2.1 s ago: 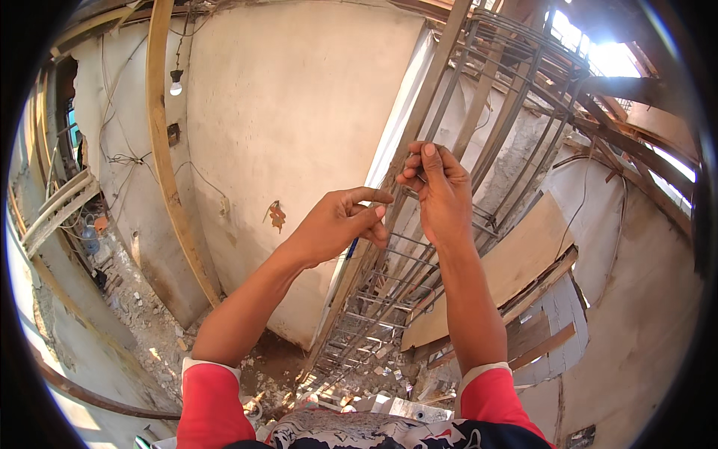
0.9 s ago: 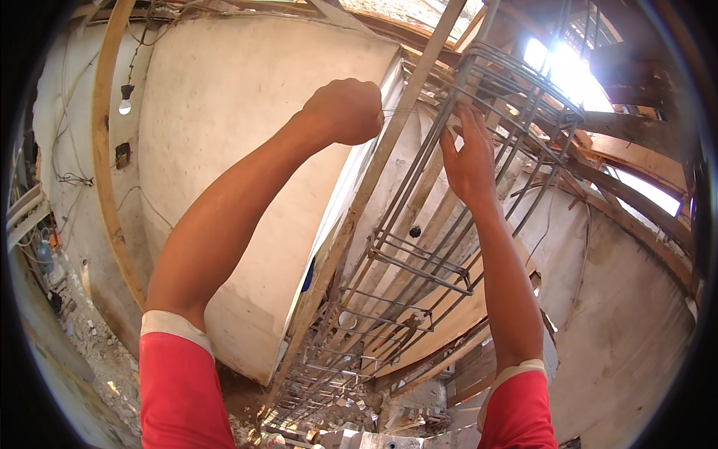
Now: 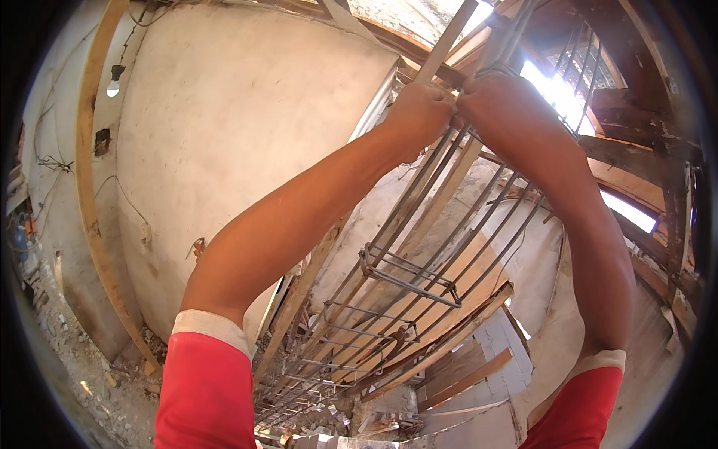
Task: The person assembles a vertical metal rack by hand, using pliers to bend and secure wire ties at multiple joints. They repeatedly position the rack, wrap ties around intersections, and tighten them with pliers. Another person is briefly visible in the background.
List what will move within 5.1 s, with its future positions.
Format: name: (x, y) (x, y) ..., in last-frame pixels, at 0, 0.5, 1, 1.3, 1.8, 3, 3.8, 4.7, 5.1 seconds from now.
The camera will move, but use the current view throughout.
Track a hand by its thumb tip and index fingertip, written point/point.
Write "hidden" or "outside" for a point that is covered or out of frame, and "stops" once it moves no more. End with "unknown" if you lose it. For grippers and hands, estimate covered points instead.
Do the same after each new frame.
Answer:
single thin tie wire: (455, 103) (457, 103) (456, 102) (458, 99) (469, 111) (460, 114) (464, 110) (467, 113) (460, 106)
left hand: (461, 101)/(461, 121) (461, 108)/(464, 129) (461, 106)/(453, 103) (464, 111)/(457, 105) (473, 119)/(462, 110) (448, 115)/(441, 111) (454, 107)/(459, 109) (457, 110)/(452, 111) (469, 120)/(464, 117)
right hand: (480, 113)/(477, 113) (451, 92)/(451, 82) (456, 94)/(459, 84) (460, 80)/(464, 79) (480, 107)/(473, 110) (482, 112)/(482, 108) (478, 101)/(475, 106) (484, 118)/(481, 115) (454, 82)/(456, 80)

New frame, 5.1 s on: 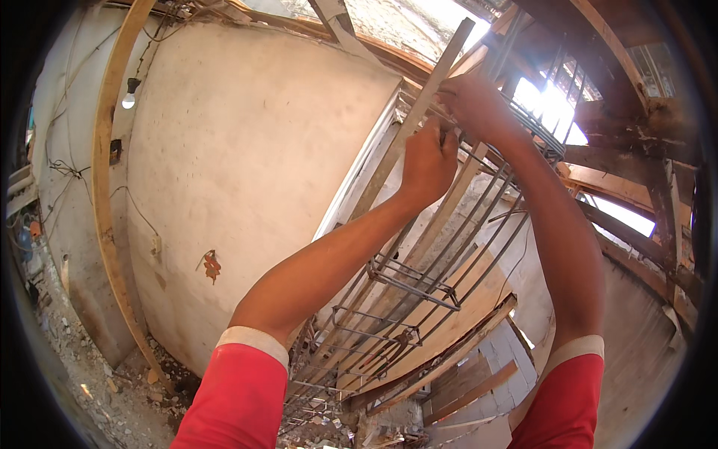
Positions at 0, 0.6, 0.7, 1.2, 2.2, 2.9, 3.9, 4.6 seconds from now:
single thin tie wire: (449, 121) (440, 113) (431, 109) (442, 114) (449, 121) (445, 122) (445, 112) (426, 128)
left hand: (456, 133)/(452, 131) (443, 123)/(439, 124) (440, 121)/(436, 121) (441, 126)/(439, 119) (450, 118)/(434, 114) (447, 124)/(434, 126) (447, 105)/(431, 103) (419, 143)/(403, 133)
right hand: (443, 100)/(445, 97) (435, 95)/(432, 88) (432, 95)/(431, 87) (444, 100)/(453, 93) (461, 109)/(452, 113) (460, 126)/(455, 126) (428, 128)/(436, 115) (442, 133)/(432, 126)

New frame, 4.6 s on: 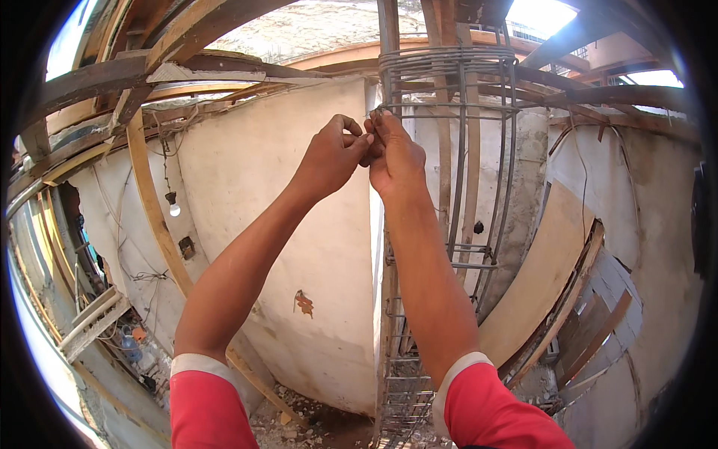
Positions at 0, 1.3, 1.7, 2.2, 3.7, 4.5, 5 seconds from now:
steel pincer pliers with green and red handles: hidden (479, 308) (403, 425) (353, 194) (331, 141) (346, 155) (381, 163)
single thin tie wire: (371, 121) (381, 106) (378, 106) (373, 106) (375, 106) (379, 106) (389, 106)
left hand: (368, 138)/(357, 136) (367, 110)/(367, 113) (360, 109)/(362, 105) (345, 107)/(353, 101) (365, 123)/(354, 117) (381, 132)/(358, 136) (384, 98)/(382, 108)
right hand: (387, 116)/(377, 115) (489, 310)/(492, 301) (408, 415)/(398, 411) (341, 223)/(348, 199) (326, 169)/(302, 166) (326, 188)/(334, 175) (397, 187)/(381, 172)

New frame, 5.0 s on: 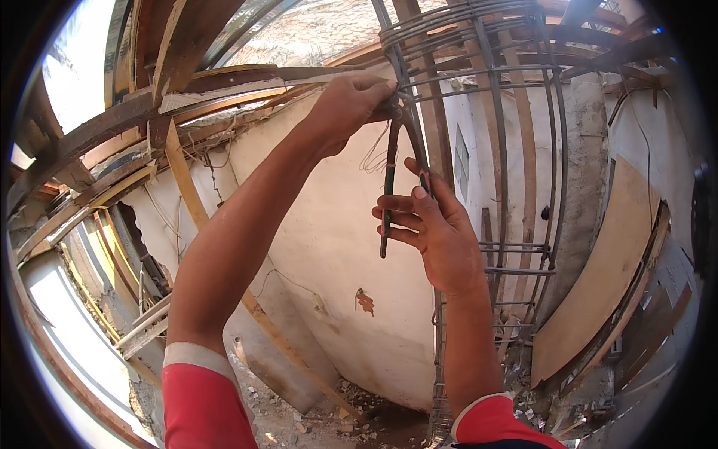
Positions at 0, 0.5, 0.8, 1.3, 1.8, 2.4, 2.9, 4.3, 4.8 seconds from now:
steel pincer pliers with green and red handles: (404, 157) (413, 161) (412, 166) (410, 161) (423, 165) (352, 160) (369, 131) (383, 98) (376, 114)
left hand: (395, 82)/(400, 93) (389, 79)/(402, 97) (377, 90)/(393, 105) (391, 131)/(415, 127) (397, 113)/(430, 125) (392, 141)/(362, 143) (386, 136)/(376, 128) (400, 105)/(392, 108) (394, 103)/(385, 112)
right hand: (419, 186)/(406, 168) (443, 183)/(417, 158) (441, 188)/(410, 160) (445, 174)/(408, 148) (444, 168)/(417, 157) (348, 176)/(323, 195) (342, 137)/(337, 147) (420, 178)/(427, 185) (405, 204)/(432, 175)

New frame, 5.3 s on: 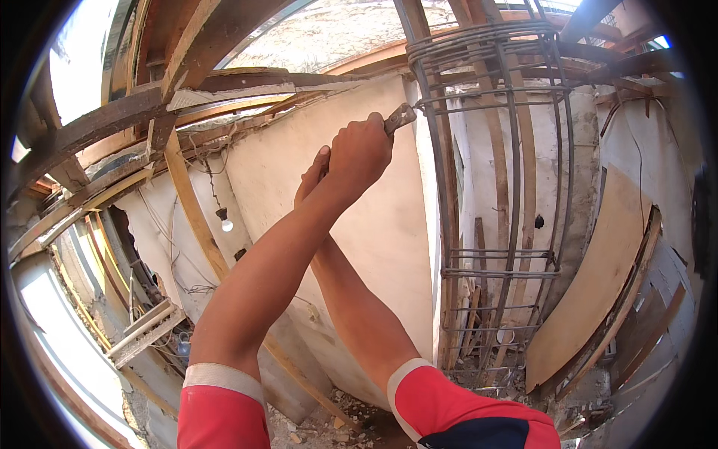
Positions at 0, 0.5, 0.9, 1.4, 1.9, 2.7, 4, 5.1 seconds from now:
steel pincer pliers with green and red handles: (365, 140) (374, 141) (367, 155) (381, 171) (382, 175) (383, 167) (360, 157) (382, 168)
small bunch of thin tie wires: hidden hidden hidden (416, 173) (390, 140) hidden hidden hidden
left hand: (393, 135)/(373, 139) (398, 139)/(373, 142) (397, 147)/(371, 165) (415, 143)/(399, 161) (410, 141)/(383, 152) (413, 147)/(391, 161) (395, 145)/(374, 154) (420, 117)/(406, 148)
right hand: (318, 155)/(319, 147) (319, 167)/(318, 175) (332, 182)/(325, 179) (375, 197)/(346, 222) (382, 198)/(353, 217) (382, 202)/(361, 210) (294, 199)/(316, 187) (388, 191)/(345, 191)

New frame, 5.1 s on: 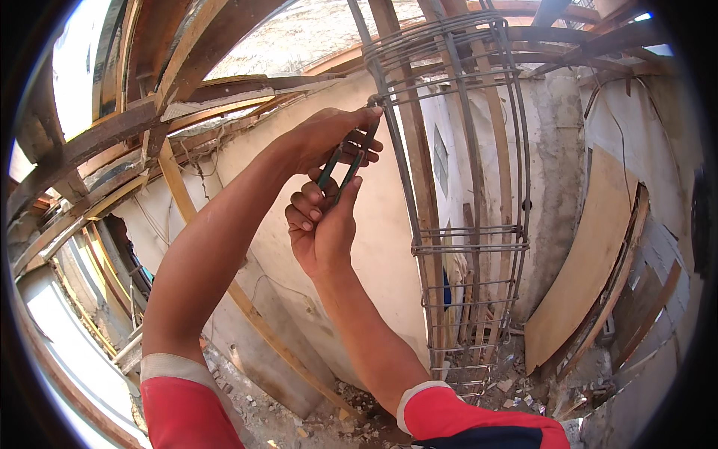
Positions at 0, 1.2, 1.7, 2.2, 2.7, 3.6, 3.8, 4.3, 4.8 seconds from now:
steel pincer pliers with green and red handles: (349, 155) (353, 164) (375, 162) (368, 166) (378, 163) (498, 257) (536, 218) (473, 229) (475, 276)
small bunch of thin tie wires: hidden hidden hidden (377, 148) hidden hidden hidden (356, 341) (379, 374)
left hand: (379, 108)/(371, 136) (380, 128)/(365, 133) (392, 118)/(398, 132) (369, 122)/(369, 130) (390, 113)/(374, 114) (402, 158)/(396, 155) (398, 153)/(405, 159) (350, 344)/(360, 344) (374, 379)/(378, 378)
right hand: (356, 175)/(317, 177) (358, 191)/(326, 203) (398, 187)/(365, 187) (354, 209)/(358, 188) (388, 204)/(372, 182) (490, 316)/(482, 316) (523, 263)/(513, 256) (475, 257)/(468, 246) (467, 299)/(476, 283)

